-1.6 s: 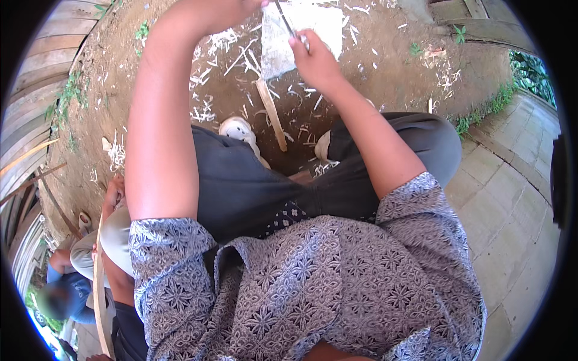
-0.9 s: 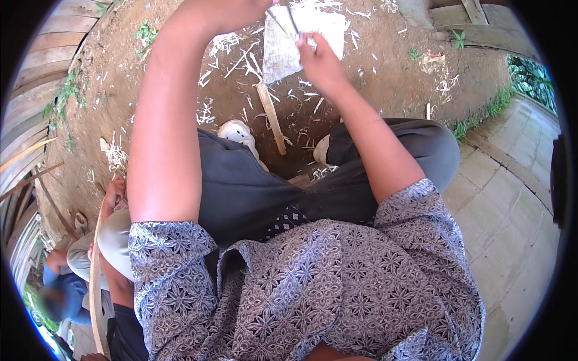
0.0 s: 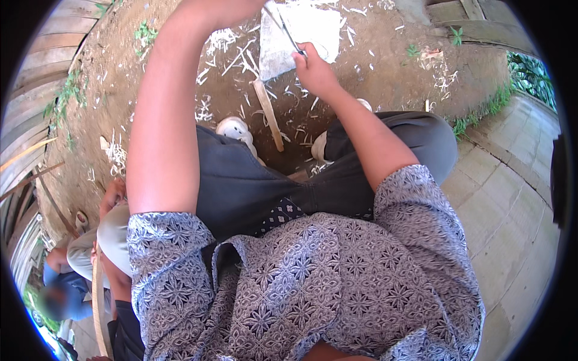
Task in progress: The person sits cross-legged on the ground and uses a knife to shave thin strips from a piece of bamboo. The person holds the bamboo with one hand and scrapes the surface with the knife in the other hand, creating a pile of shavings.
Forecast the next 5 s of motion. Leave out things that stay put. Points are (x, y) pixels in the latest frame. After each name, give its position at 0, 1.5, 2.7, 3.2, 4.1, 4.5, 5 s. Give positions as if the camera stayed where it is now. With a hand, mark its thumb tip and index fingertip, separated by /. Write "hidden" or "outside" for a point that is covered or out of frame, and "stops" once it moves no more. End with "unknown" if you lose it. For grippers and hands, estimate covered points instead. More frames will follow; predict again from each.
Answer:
knife with wooden handle: (295, 45) (297, 36) (304, 33) (295, 36) (300, 50) (300, 29) (290, 20)
thin pale bamboo strip: (270, 13) (279, 9) (267, 9) (259, 6) (274, 8) (266, 12) (266, 11)
left hand: outside outside outside outside outside (246, 1)/outside (248, 0)/outside
right hand: (293, 49)/(299, 43) (302, 48)/(300, 45) (302, 42)/(307, 37) (297, 48)/(300, 41) (297, 50)/(302, 44) (294, 36)/(300, 32) (290, 31)/(296, 27)

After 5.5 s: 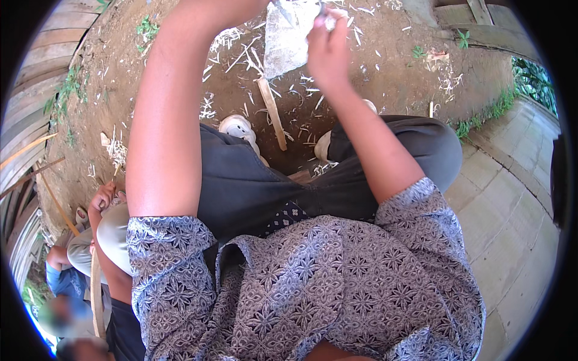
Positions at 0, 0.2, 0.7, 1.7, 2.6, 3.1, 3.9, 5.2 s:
knife with wooden handle: (322, 11) (305, 32) (327, 5) (309, 40) (294, 35) (296, 36) (292, 31) (307, 30)
thin pale bamboo strip: (280, 8) (282, 8) (288, 11) (264, 10) (281, 28) (294, 38) (287, 35) (276, 28)
left hand: outside outside outside outside (270, 33)/(263, 26) (277, 50)/(273, 43) (275, 45)/(262, 42) (270, 33)/(263, 28)
right hand: (308, 28)/(316, 22) (307, 43)/(314, 38) (315, 21)/(318, 19) (309, 51)/(314, 41) (294, 41)/(296, 43) (300, 44)/(302, 48) (298, 41)/(302, 49) (296, 32)/(304, 30)

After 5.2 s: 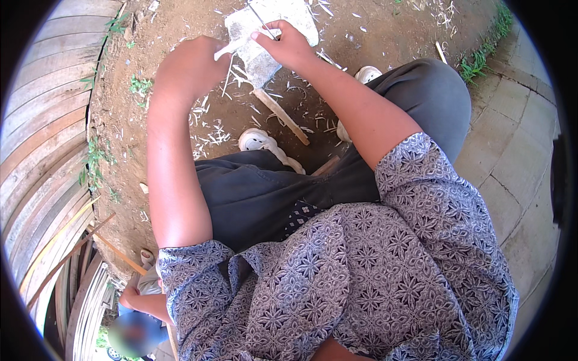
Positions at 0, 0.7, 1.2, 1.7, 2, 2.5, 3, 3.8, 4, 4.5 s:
knife with wooden handle: (267, 30) (265, 29) outside outside outside outside outside outside outside outside
thin pale bamboo strip: (235, 45) (243, 47) (231, 21) outside outside (245, 4) (230, 52) (251, 35) (241, 41) (227, 48)
left hand: (226, 57)/(221, 53) (231, 63)/(223, 63) (218, 42)/(222, 26) (236, 47)/(233, 29) (222, 54)/(219, 36) (239, 44)/(233, 20) (242, 9)/(253, 7) (240, 13)/(243, 10) (240, 18)/(242, 15) (237, 16)/(226, 15)
right hand: (257, 37)/(267, 31) (258, 34)/(267, 33) outside/(256, 8) outside outside outside outside outside outside outside

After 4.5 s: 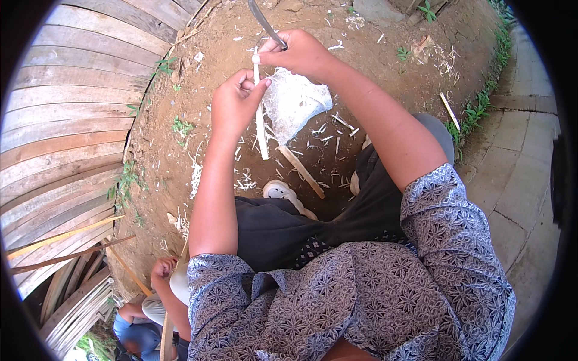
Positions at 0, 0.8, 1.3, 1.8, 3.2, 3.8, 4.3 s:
knife with wooden handle: (278, 41) (279, 51) (285, 73) (273, 62) (277, 88) (275, 74) (294, 103)
thin pale bamboo strip: (259, 108) (258, 90) (260, 90) (253, 96) (259, 104) (257, 97) (264, 92)
left hand: (267, 84)/(259, 82) (254, 79)/(248, 84) (238, 79)/(238, 75) (240, 97)/(241, 89) (246, 114)/(235, 116) (251, 103)/(242, 104) (254, 99)/(244, 102)
right hand: (257, 61)/(263, 60) (270, 64)/(278, 66) (289, 83)/(284, 74) (300, 79)/(286, 61) (286, 98)/(284, 78) (293, 101)/(289, 80) (302, 108)/(301, 94)

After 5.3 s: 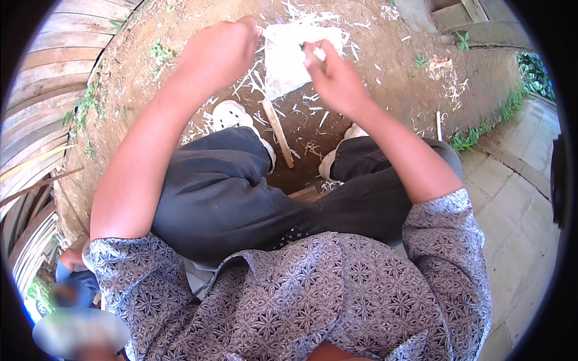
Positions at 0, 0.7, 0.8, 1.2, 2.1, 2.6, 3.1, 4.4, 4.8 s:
knife with wooden handle: (301, 44) (313, 14) (346, 15) (323, 29) (310, 31) (321, 22) (314, 17) (325, 25) (318, 26)
thin pale bamboo strip: (269, 34) (270, 40) (270, 41) (282, 41) (277, 39) (273, 40) (270, 37) (274, 37) (279, 41)
left hand: (256, 33)/(243, 35) (258, 34)/(243, 36) (259, 35)/(244, 36) (269, 36)/(256, 35) (264, 33)/(250, 33) (265, 35)/(247, 36) (256, 33)/(240, 36) (259, 37)/(246, 36) (266, 39)/(255, 35)
right hand: (304, 55)/(311, 40) (318, 40)/(321, 21) (333, 29)/(338, 11) (315, 60)/(321, 42) (313, 64)/(315, 46) (316, 53)/(323, 39) (318, 39)/(318, 21) (314, 36)/(313, 23) (315, 45)/(308, 30)

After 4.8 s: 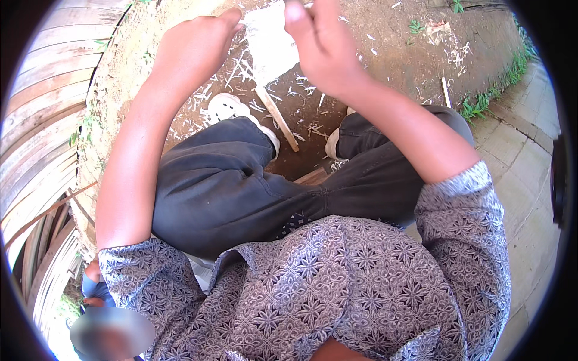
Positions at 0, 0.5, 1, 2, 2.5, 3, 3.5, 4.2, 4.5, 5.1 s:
knife with wooden handle: (290, 3) (280, 6) (291, 39) (296, 38) (298, 38) (293, 37) (287, 36) (280, 23) (279, 19) outside
thin pale bamboo strip: (252, 26) (245, 25) (260, 21) (250, 21) (255, 19) (244, 21) (253, 20) (244, 20) (245, 17) (238, 21)
left hand: (238, 27)/(227, 25) (235, 26)/(224, 25) (242, 23)/(231, 21) (234, 24)/(222, 25) (233, 24)/(222, 23) (224, 18)/(212, 28) (236, 17)/(222, 26) (236, 17)/(222, 25) (236, 15)/(222, 25) (225, 21)/(214, 34)
right hand: (286, 22)/(280, 9) (288, 18)/(286, 9) (298, 34)/(296, 28) (291, 10)/(297, 6) (297, 33)/(307, 27) (289, 3)/(297, 3) (296, 25)/(304, 21) (287, 28)/(297, 14) (286, 24)/(295, 17) (293, 17)/(296, 9)

